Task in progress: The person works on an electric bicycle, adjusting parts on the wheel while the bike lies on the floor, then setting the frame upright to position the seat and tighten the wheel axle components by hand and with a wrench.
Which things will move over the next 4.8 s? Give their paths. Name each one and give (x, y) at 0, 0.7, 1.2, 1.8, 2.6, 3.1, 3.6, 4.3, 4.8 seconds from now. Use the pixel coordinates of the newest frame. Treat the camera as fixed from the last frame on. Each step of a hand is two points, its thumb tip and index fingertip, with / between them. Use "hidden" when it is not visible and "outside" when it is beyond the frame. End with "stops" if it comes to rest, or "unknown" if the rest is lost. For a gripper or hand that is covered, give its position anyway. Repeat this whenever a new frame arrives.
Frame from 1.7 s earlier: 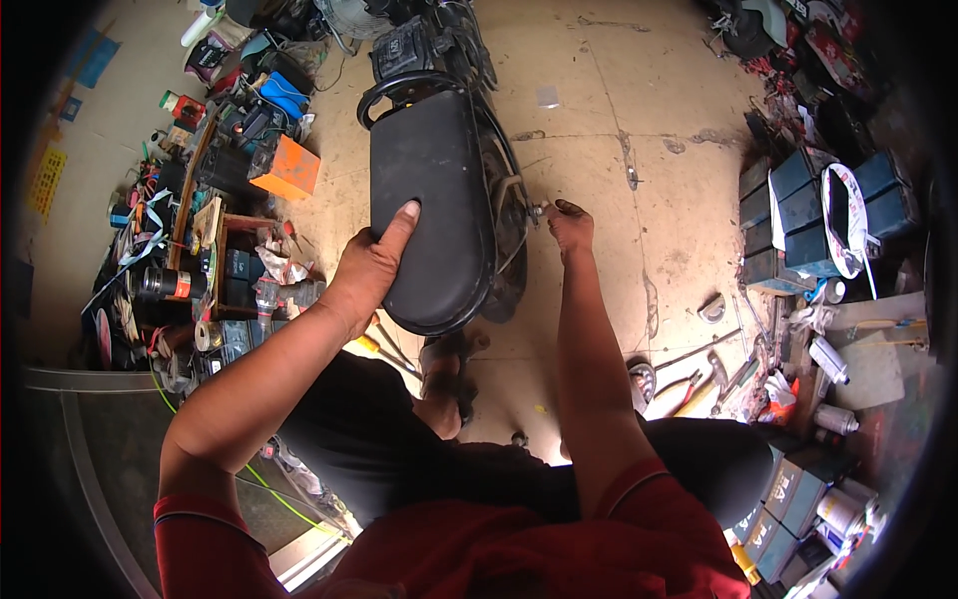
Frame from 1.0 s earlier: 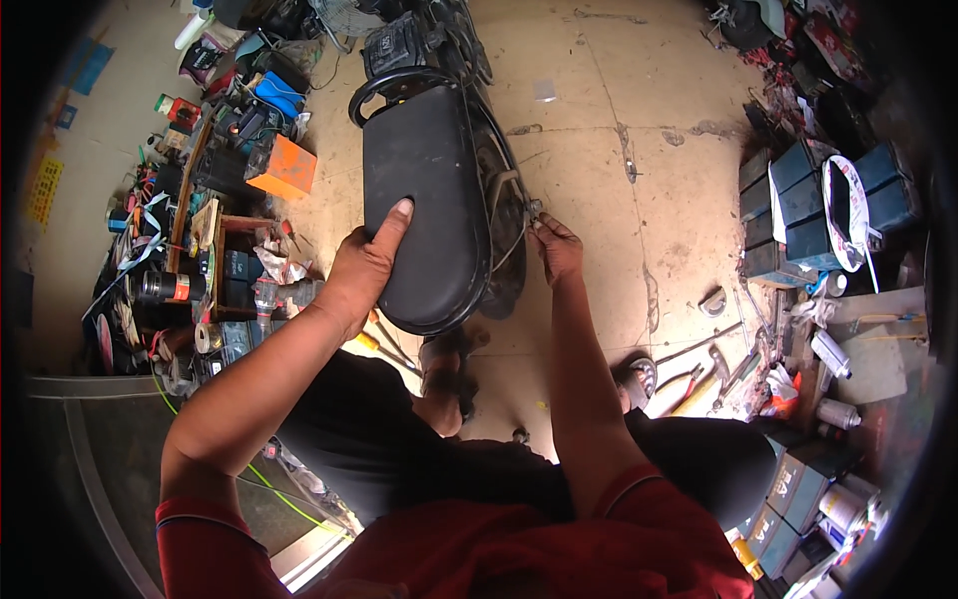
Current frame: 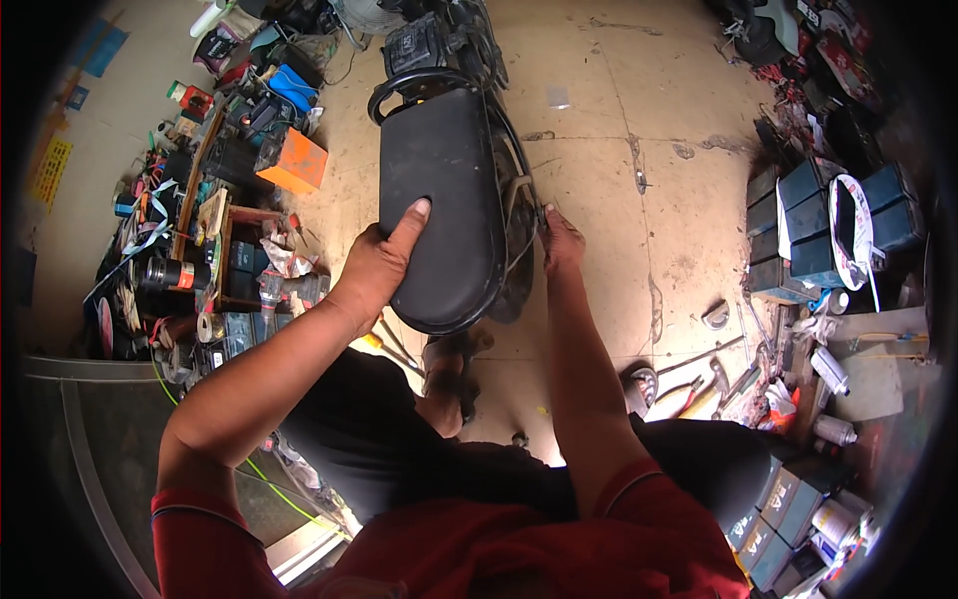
black electric bicycle: (445, 162) (437, 159) (440, 162) (458, 160) (457, 155) (387, 160) (393, 158) (493, 152) (529, 148)
black brake caliper: hidden hidden (397, 239) (471, 220) (473, 219) (470, 223) (454, 220) (472, 209) (472, 209)
left hand: (424, 200)/(417, 223) (423, 207)/(425, 231) (390, 221)/(409, 216) (464, 248)/(446, 227) (465, 244)/(469, 239) (465, 252)/(466, 239) (434, 219)/(426, 209) (491, 95)/(459, 60) (450, 118)/(447, 100)
right hand: (551, 205)/(548, 204) (546, 171)/(552, 172) (470, 178)/(520, 150) (496, 177)/(518, 170) (484, 183)/(519, 171) (405, 294)/(386, 197) (409, 278)/(396, 210) (507, 203)/(575, 176) (555, 187)/(597, 193)

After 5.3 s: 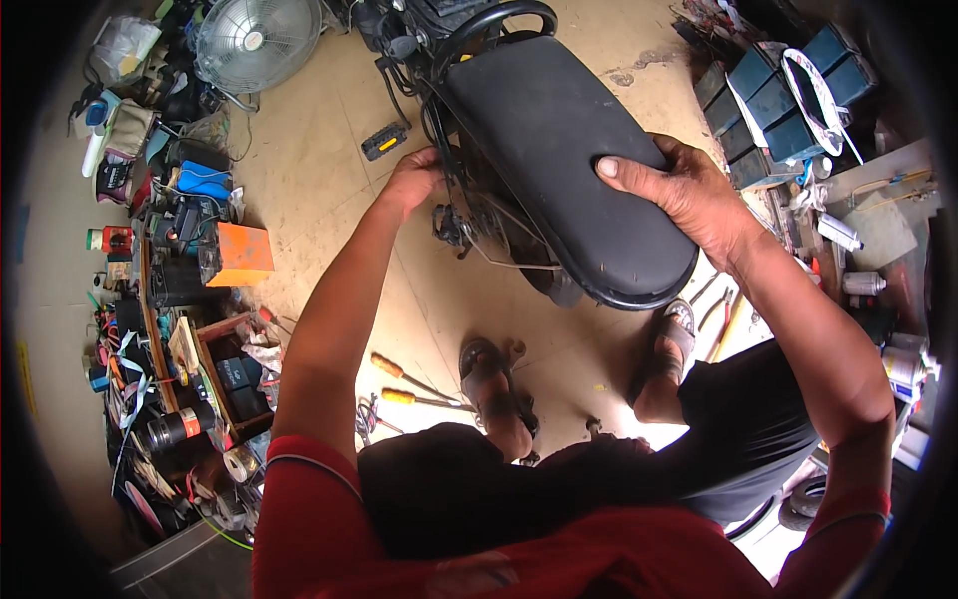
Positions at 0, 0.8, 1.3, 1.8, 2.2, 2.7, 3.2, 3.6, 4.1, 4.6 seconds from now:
black electric bicycle: (531, 127) (514, 128) (504, 129) (512, 120) (501, 124) (495, 118) (502, 118) (504, 112) (514, 110) (496, 116)
black brake caliper: (448, 225) (448, 225) (451, 223) (447, 244) (421, 236) (441, 193) (445, 206) (441, 228) (426, 158) (428, 166)
left hand: (446, 168)/(458, 155) (449, 174)/(456, 179) (449, 181)/(454, 180) (443, 211)/(461, 228) (415, 194)/(453, 224) (433, 144)/(458, 152) (458, 209)/(433, 183) (460, 229)/(448, 218) (414, 141)/(426, 155) (449, 173)/(440, 176)

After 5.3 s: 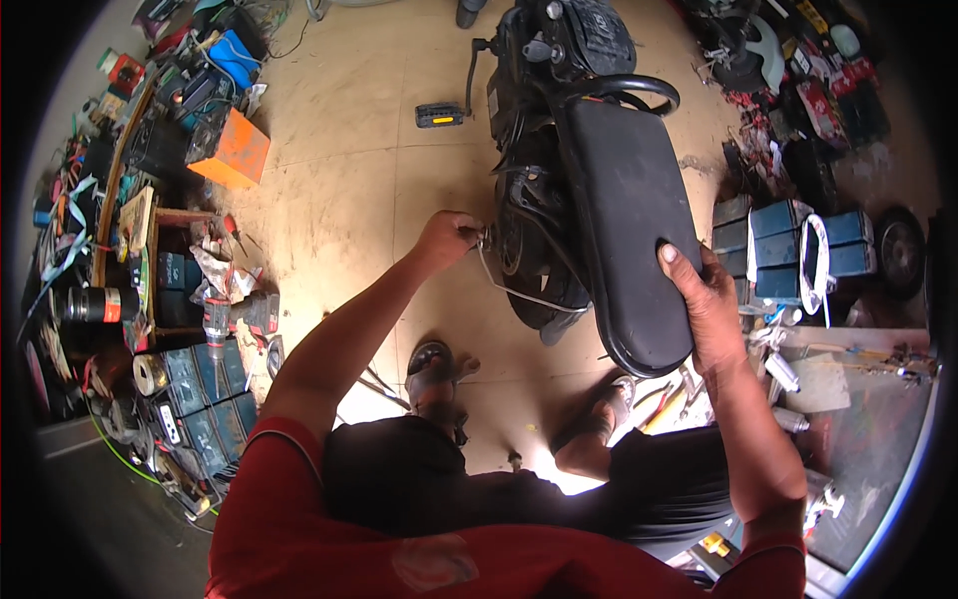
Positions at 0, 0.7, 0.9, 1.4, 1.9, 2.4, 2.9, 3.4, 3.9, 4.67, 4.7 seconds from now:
black electric bicycle: (602, 177) (595, 177) (598, 175) (592, 176) (580, 174) (587, 178) (601, 176) (602, 207) (610, 280) (588, 181) (584, 176)
left hand: (479, 236)/(480, 231) (489, 255)/(489, 213) (489, 254)/(489, 216) (482, 261)/(487, 233) (485, 255)/(490, 226) (488, 254)/(493, 221) (479, 236)/(485, 223) (480, 233)/(480, 220) (483, 401)/(490, 391) (566, 413)/(570, 406) (566, 412)/(569, 405)
right hand: (667, 248)/(667, 241) (659, 249)/(660, 239) (661, 248)/(664, 239) (658, 248)/(660, 240) (645, 248)/(652, 234) (659, 246)/(660, 238) (667, 243)/(666, 239) (660, 241)/(656, 240) (661, 242)/(653, 230) (642, 247)/(656, 238) (641, 246)/(655, 237)

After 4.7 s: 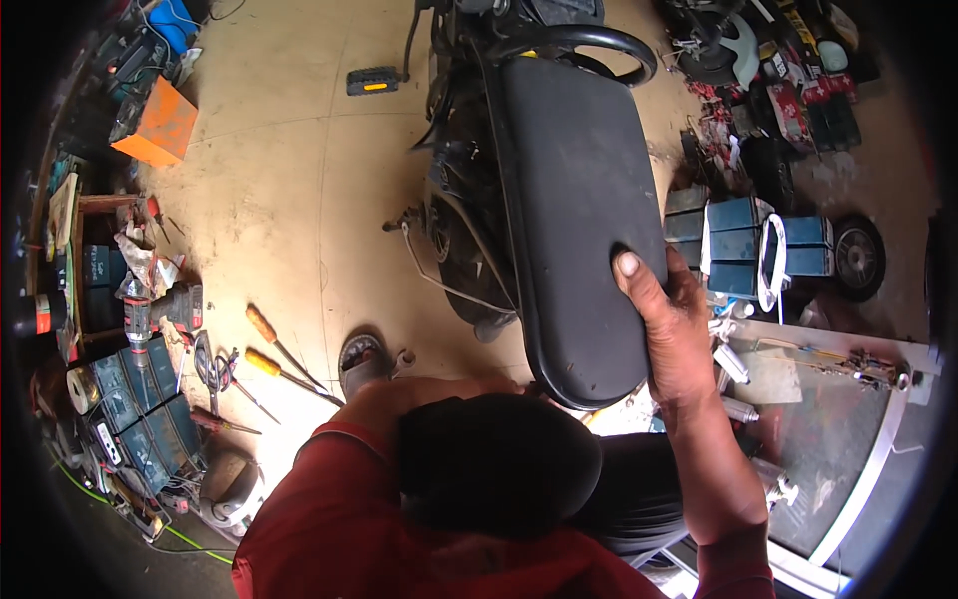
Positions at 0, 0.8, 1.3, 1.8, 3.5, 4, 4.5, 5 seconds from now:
left hand: (509, 403)/(512, 395) (405, 196)/(402, 203) (414, 199)/(409, 208) (413, 201)/(410, 212) (413, 197)/(409, 214) (414, 199)/(408, 213) (414, 205)/(413, 202) (413, 200)/(413, 205)

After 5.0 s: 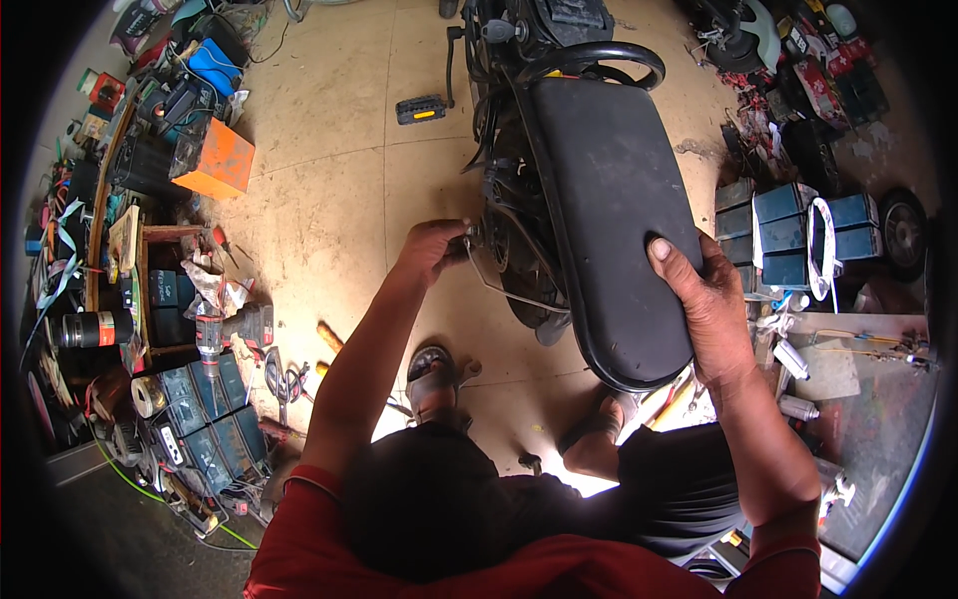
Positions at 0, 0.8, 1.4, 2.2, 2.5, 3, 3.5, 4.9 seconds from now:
left hand: (467, 218)/(468, 223) (449, 227)/(469, 209) (469, 225)/(467, 231) (454, 220)/(466, 215) (440, 215)/(454, 199) (450, 225)/(469, 213) (447, 223)/(467, 213) (459, 238)/(471, 223)

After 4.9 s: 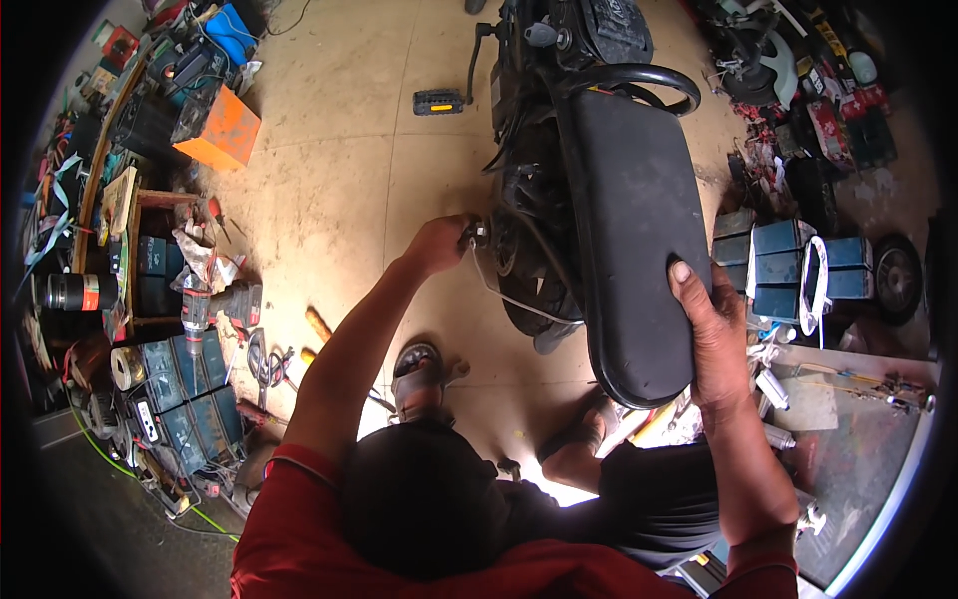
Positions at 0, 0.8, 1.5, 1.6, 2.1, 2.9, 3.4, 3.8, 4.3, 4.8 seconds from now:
black electric bicycle: (611, 178) (603, 177) (616, 186) (618, 187) (603, 177) (592, 169) stops
left hand: (462, 237)/(476, 223) (480, 230)/(474, 232) (481, 221)/(478, 225) (486, 218)/(483, 227) (483, 226)/(477, 233) (490, 219)/(487, 227) (492, 215)/(488, 223) (489, 218)/(485, 227) (493, 217)/(489, 227) (466, 225)/(460, 202)

